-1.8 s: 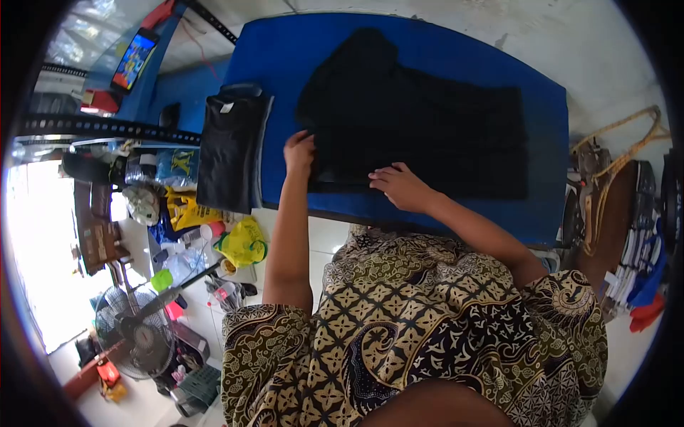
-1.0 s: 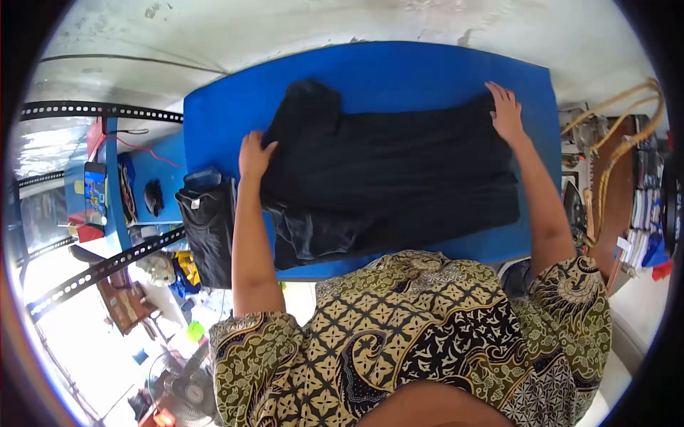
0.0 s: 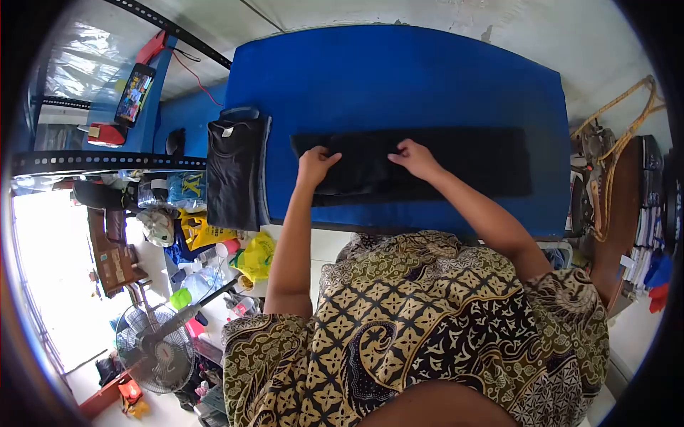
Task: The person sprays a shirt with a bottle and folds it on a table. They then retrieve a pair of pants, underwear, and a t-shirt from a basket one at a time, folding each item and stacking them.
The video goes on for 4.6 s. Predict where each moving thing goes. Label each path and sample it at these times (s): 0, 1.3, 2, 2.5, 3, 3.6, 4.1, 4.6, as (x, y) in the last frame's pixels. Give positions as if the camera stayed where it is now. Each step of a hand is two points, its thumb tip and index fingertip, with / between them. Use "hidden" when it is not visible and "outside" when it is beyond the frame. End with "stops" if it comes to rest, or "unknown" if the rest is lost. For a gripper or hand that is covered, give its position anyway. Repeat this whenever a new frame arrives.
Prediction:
black t-shirt: (411, 163) (426, 161) (370, 157) (373, 165) (394, 111) (398, 156) (420, 167) (269, 162)
left hand: (338, 155)/(325, 155) (310, 136)/(306, 132) (301, 143)/(335, 129) (346, 160)/(338, 137) (377, 125)/(388, 118) (342, 164)/(323, 161) (368, 173)/(356, 176) (235, 229)/(217, 234)
right hand: (389, 158)/(399, 148) (510, 143)/(518, 129) (393, 181)/(385, 140) (404, 165)/(414, 139) (416, 139)/(412, 113) (427, 148)/(436, 125) (459, 130)/(471, 121) (264, 98)/(264, 77)

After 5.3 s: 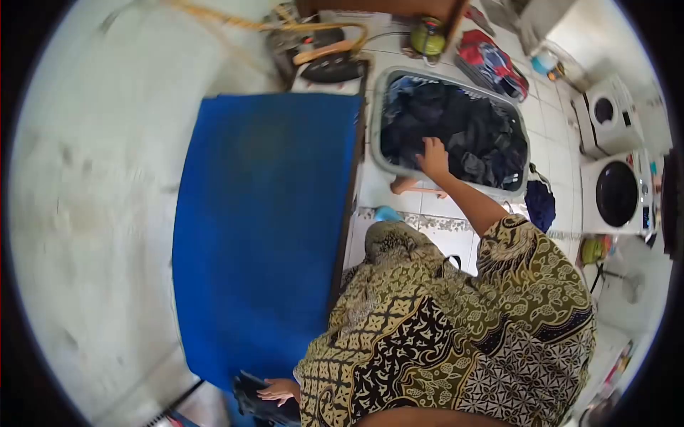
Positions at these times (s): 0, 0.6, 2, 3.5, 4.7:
dark gray briefs: hidden hidden (446, 88) (209, 309) (234, 346)
slate blue briefs: hidden (374, 89) (419, 38) hidden (203, 189)
navy shirt: hidden hidden (406, 130) (213, 424) (213, 424)
small black sock: hidden hidden (250, 305) (189, 307) (189, 307)
left hand: (249, 361)/(238, 371) (239, 242)/(231, 226) (238, 300)/(235, 289) (162, 315)/(166, 287) (238, 383)/(229, 378)
right hand: (414, 160)/(420, 143) (404, 122)/(408, 94) (467, 75)/(455, 52) (189, 313)/(188, 302) (246, 284)/(225, 287)

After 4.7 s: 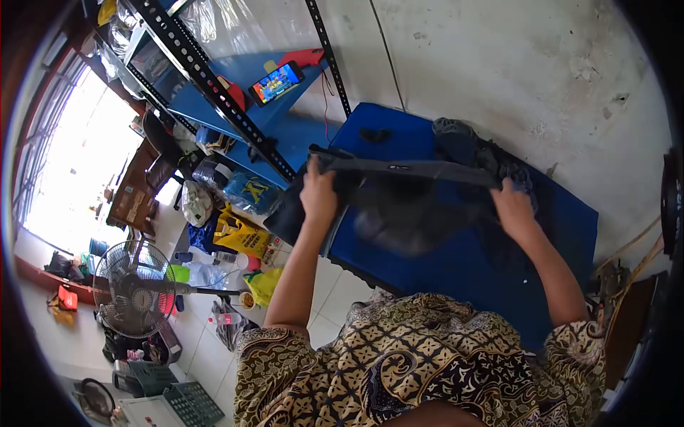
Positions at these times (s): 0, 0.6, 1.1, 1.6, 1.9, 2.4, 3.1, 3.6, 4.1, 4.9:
dark gray briefs: (406, 197) (434, 238) (432, 235) (471, 184) (464, 218) (447, 226) (443, 227) (449, 240) (446, 240) (445, 245)
left hand: (330, 184)/(336, 172) (432, 209)/(442, 184) (341, 172)/(348, 181) (377, 207)/(371, 196) (366, 218)/(365, 210) (401, 209)/(406, 202) (407, 198)/(410, 192) (434, 293)/(432, 288) (403, 221)/(403, 208) (431, 232)/(419, 230)
right hand: (488, 226)/(481, 204) (457, 233)/(464, 217) (515, 286)/(512, 277) (543, 206)/(549, 199) (542, 243)/(545, 233) (492, 219)/(493, 209) (481, 209)/(481, 201) (462, 283)/(461, 279) (489, 221)/(496, 221) (458, 234)/(465, 237)

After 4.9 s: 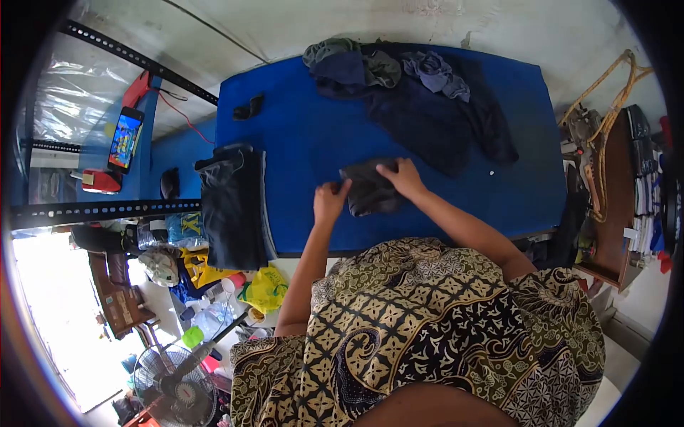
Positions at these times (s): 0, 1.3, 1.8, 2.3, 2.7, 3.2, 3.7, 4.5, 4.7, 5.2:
dark gray briefs: (371, 186) (245, 91) stops
gray-green briefs: (347, 59) (334, 84) (300, 135) (315, 185) (327, 201) (291, 112) (341, 164) (363, 162) (361, 163) (356, 159)
left hand: (348, 181)/(336, 184) (280, 77)/(293, 80) (201, 169)/(212, 164) (223, 184)/(226, 165) (245, 254)/(238, 234) (204, 186)/(198, 179) (245, 177)/(241, 174) (320, 160)/(310, 158) (302, 170)/(288, 170) (360, 162)/(355, 157)
right hand: (379, 167)/(391, 163) (333, 33)/(324, 22) (433, 107)/(441, 96) (374, 183)/(367, 178) (444, 136)/(447, 125) (447, 72)/(440, 60) (444, 104)/(433, 99) (400, 135)/(407, 126) (414, 129)/(425, 119) (367, 146)/(362, 147)

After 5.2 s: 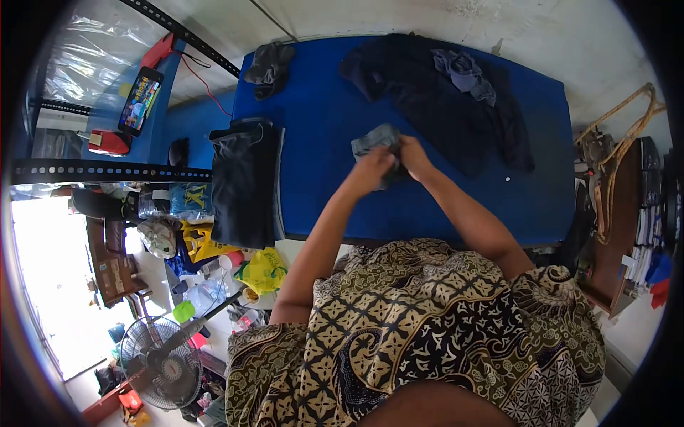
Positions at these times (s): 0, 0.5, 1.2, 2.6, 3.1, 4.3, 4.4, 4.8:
gray-green briefs: (382, 153) (374, 144) (254, 55) (260, 76) stops
slate blue briefs: (464, 75) (464, 75) (467, 82) (334, 335) (302, 280) (352, 380) (358, 374) (282, 318)
left hand: (385, 157)/(380, 149) (355, 133)/(352, 128) (287, 62)/(262, 67) (273, 294)/(269, 258) (227, 259)/(207, 277) (345, 375)/(362, 345) (319, 335)/(331, 297) (190, 286)/(196, 268)
right hand: (392, 140)/(386, 140) (375, 136)/(375, 128) (478, 101)/(485, 82) (494, 209)/(483, 197) (433, 179)/(429, 161) (431, 334)/(417, 308) (464, 337)/(457, 304) (484, 234)/(481, 219)

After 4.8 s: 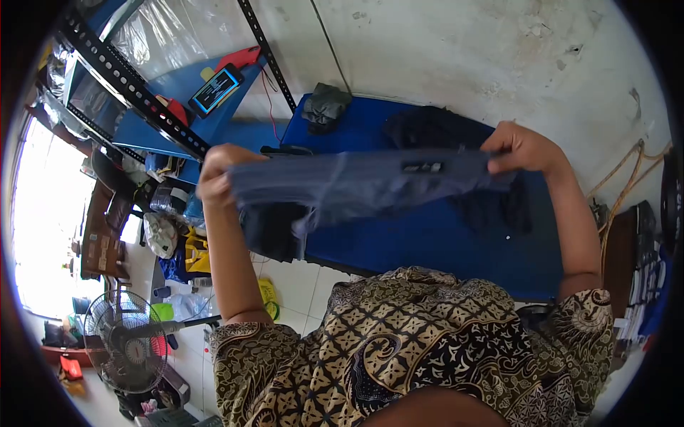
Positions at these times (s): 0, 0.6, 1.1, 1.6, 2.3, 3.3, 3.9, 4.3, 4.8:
slate blue briefs: (369, 184) (398, 163) (417, 145) (417, 207) (407, 224) (403, 226) (405, 233) (394, 224) (417, 229)
left hand: (266, 186)/(269, 186) (285, 188)/(280, 174) (284, 173)/(276, 156) (307, 190)/(307, 183) (395, 267)/(397, 258) (399, 211)/(394, 202) (358, 207)/(345, 199) (385, 212)/(371, 203) (412, 217)/(395, 215)
right hand: (486, 181)/(483, 180) (524, 211)/(531, 186) (547, 163)/(542, 150) (506, 189)/(506, 180) (428, 269)/(428, 264) (437, 214)/(445, 208) (455, 217)/(464, 217) (417, 229)/(416, 220) (426, 214)/(431, 208)

